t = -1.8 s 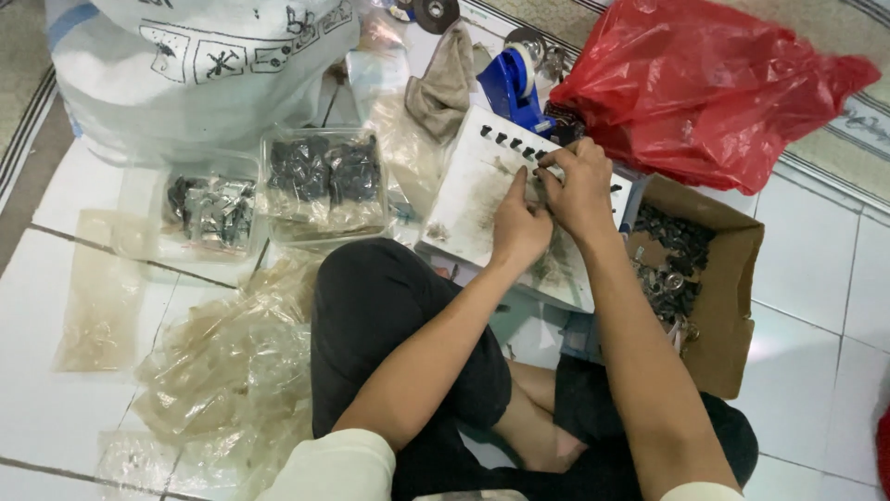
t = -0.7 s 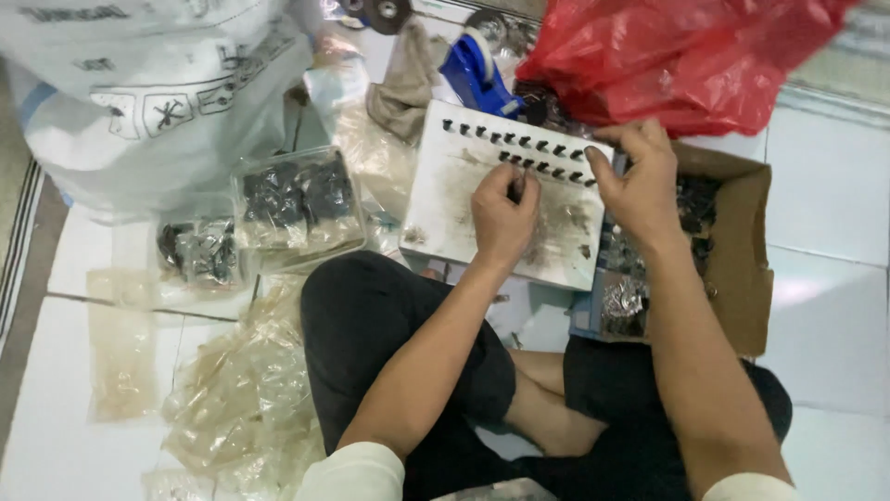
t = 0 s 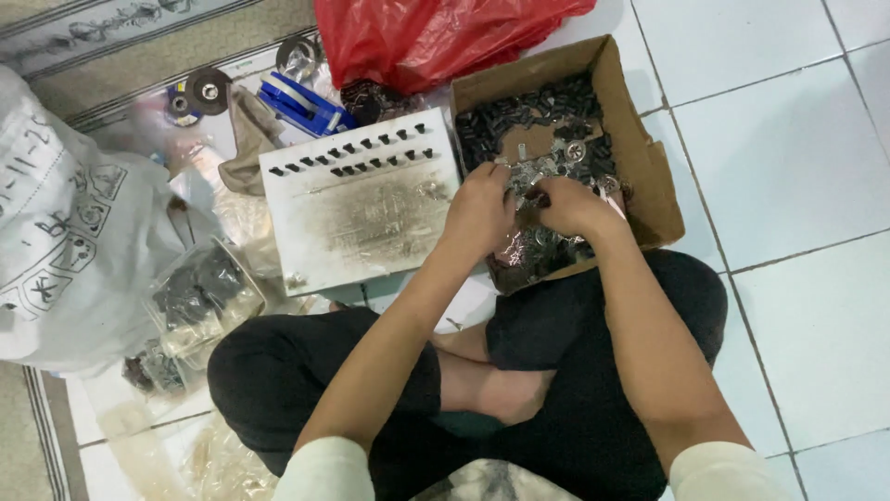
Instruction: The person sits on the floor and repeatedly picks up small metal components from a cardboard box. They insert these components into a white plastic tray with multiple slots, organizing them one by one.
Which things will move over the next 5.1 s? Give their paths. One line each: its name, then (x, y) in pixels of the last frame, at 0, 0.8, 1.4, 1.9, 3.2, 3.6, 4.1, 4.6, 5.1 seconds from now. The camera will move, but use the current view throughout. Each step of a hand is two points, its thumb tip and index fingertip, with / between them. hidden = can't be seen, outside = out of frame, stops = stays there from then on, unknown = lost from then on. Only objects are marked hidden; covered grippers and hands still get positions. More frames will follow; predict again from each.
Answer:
small black clip: hidden hidden hidden hidden (389, 229) (337, 204) (322, 201) (328, 202) (336, 211)
left hand: (510, 196)/(508, 178) (526, 141)/(518, 133) (540, 148)/(527, 156) (527, 149)/(525, 138) (383, 233)/(382, 220) (330, 242)/(313, 215) (333, 242)/(314, 211) (341, 241)/(323, 210) (351, 225)/(352, 241)
right hand: (529, 214)/(532, 198) (546, 181)/(550, 166) (559, 153)/(557, 154) (548, 158)/(552, 149) (389, 231)/(390, 228) (341, 211)/(337, 201) (340, 197)/(335, 194) (342, 199)/(336, 193) (391, 170)/(389, 154)

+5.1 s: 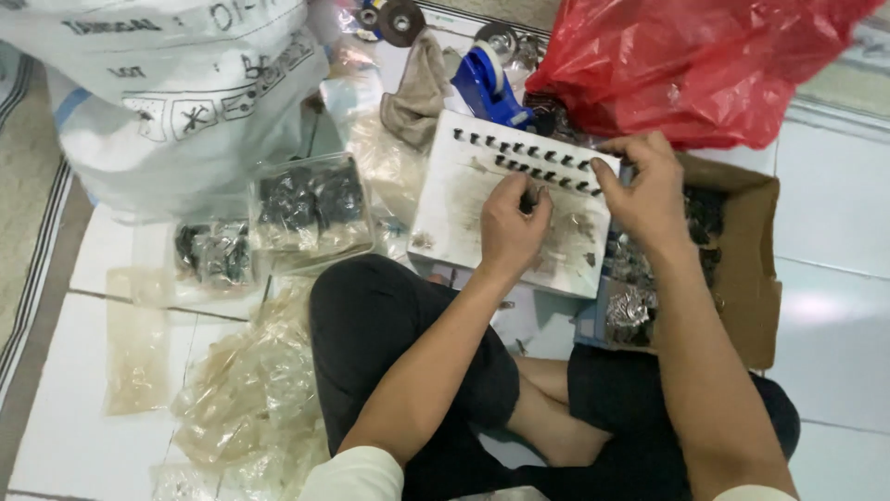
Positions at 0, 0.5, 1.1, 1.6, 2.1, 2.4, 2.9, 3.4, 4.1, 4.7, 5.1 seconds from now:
small black clip: hidden hidden hidden hidden hidden hidden hidden hidden (634, 253) (622, 264) (615, 264)
left hand: (540, 192)/(534, 206) (653, 292)/(659, 286) (617, 217)/(614, 221) (660, 218)/(660, 217) (677, 229)/(666, 226) (692, 231)/(681, 239) (660, 225)/(656, 228) (669, 242)/(670, 245) (621, 249)/(629, 240) (614, 260)/(623, 248) (609, 261)/(619, 249)
right hand: (594, 164)/(601, 150) (675, 298)/(677, 288) (678, 274)/(674, 264) (692, 267)/(687, 257) (712, 255)/(708, 243) (720, 242)/(714, 239) (737, 249)/(724, 249) (699, 269)/(694, 253) (679, 257)/(672, 253) (630, 261)/(626, 265) (619, 261)/(615, 264)

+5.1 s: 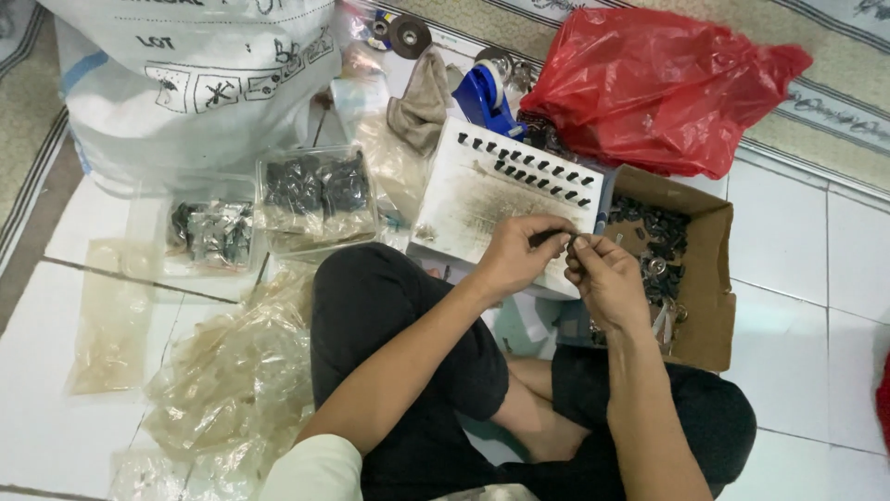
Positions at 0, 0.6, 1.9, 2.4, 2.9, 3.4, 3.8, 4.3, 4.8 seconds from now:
small black clip: (572, 238) (517, 175) (509, 202) stops
left hand: (567, 234)/(576, 224) (501, 191)/(491, 165) (516, 193)/(508, 192) (626, 280)/(637, 263) (626, 278)/(633, 269) (643, 296)/(646, 290) (639, 286)/(638, 282) (651, 268)/(643, 272) (599, 273)/(600, 256)
right hand: (576, 242)/(572, 245) (523, 176)/(526, 166) (549, 171)/(557, 158) (670, 318)/(671, 309) (640, 310)/(639, 301) (656, 292)/(653, 287) (654, 291)/(652, 285) (661, 269)/(664, 262) (641, 269)/(656, 259)

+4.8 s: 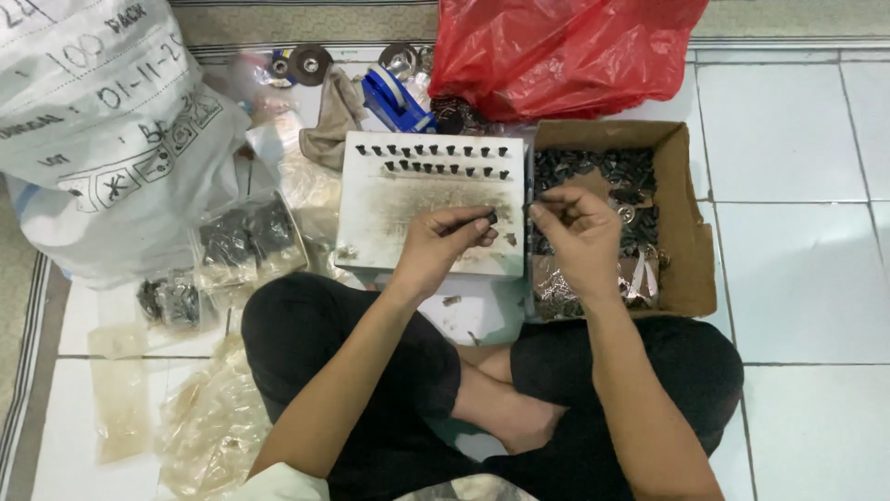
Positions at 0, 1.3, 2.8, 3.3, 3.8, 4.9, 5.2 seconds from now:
small black clip: (489, 217) (482, 219) (393, 182) (420, 196) stops
left hand: (487, 223)/(490, 207) (476, 222)/(479, 205) (392, 213)/(385, 186) (413, 195)/(400, 231) (591, 251)/(598, 239) (619, 230)/(619, 215) (618, 222)/(617, 219)
right hand: (531, 208)/(545, 193) (481, 221)/(490, 214) (404, 182)/(399, 175) (510, 158)/(511, 143) (615, 281)/(616, 271) (641, 229)/(637, 226) (638, 224)/(635, 223)

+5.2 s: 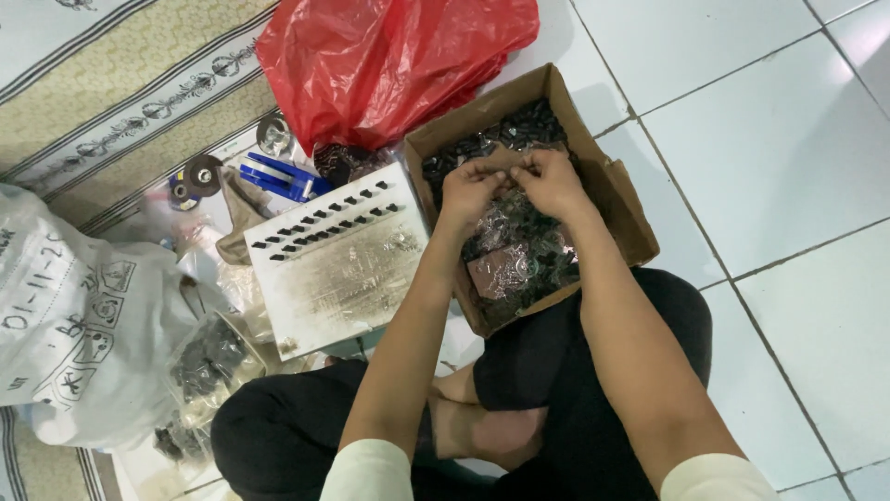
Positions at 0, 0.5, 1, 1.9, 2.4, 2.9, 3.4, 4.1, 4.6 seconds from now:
small black clip: hidden hidden (435, 208) (373, 277) (383, 276) (393, 276) (367, 283) (316, 284) (293, 279)
left hand: (503, 173)/(504, 168) (505, 174)/(510, 164) (432, 210)/(438, 202) (375, 280)/(370, 266) (380, 283)/(374, 269) (382, 287)/(376, 274) (365, 285)/(360, 271) (316, 285)/(315, 271) (334, 299)/(310, 280)
right hand: (512, 170)/(517, 167) (534, 149)/(534, 147) (498, 156)/(495, 162) (392, 262)/(393, 266) (406, 259)/(404, 263) (420, 260)/(416, 264) (388, 267)/(389, 270) (327, 280)/(329, 272) (297, 265)/(288, 261)

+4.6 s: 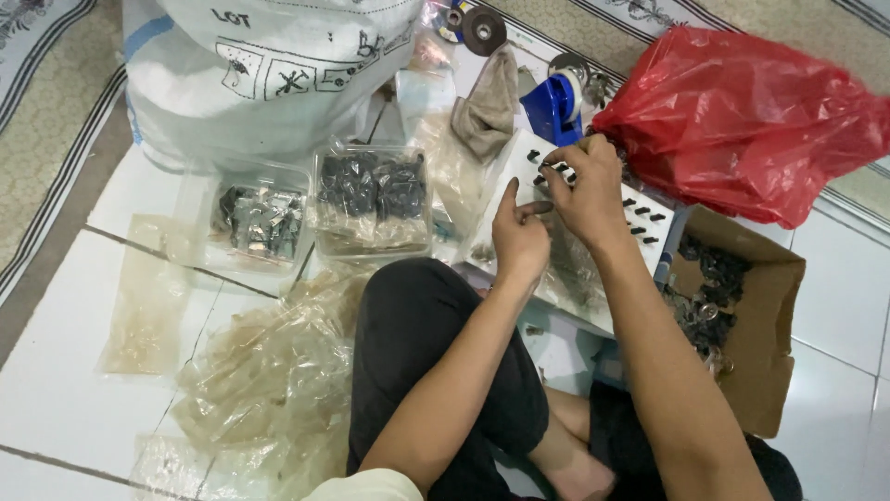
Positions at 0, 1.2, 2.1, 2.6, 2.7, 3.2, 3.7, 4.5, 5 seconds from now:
left hand: (531, 217)/(513, 183) (540, 196)/(529, 190) (710, 341)/(716, 325) (655, 293)/(651, 291) (665, 301)/(662, 298) (686, 326)/(690, 316) (695, 322)/(700, 317) (684, 318)/(676, 319) (731, 341)/(728, 328)
right hand: (547, 169)/(549, 161) (582, 184)/(593, 169) (708, 364)/(707, 351) (725, 355)/(716, 344) (728, 355)/(719, 341) (715, 331)/(713, 322) (715, 330)/(707, 326) (699, 328)/(694, 322) (798, 360)/(782, 355)

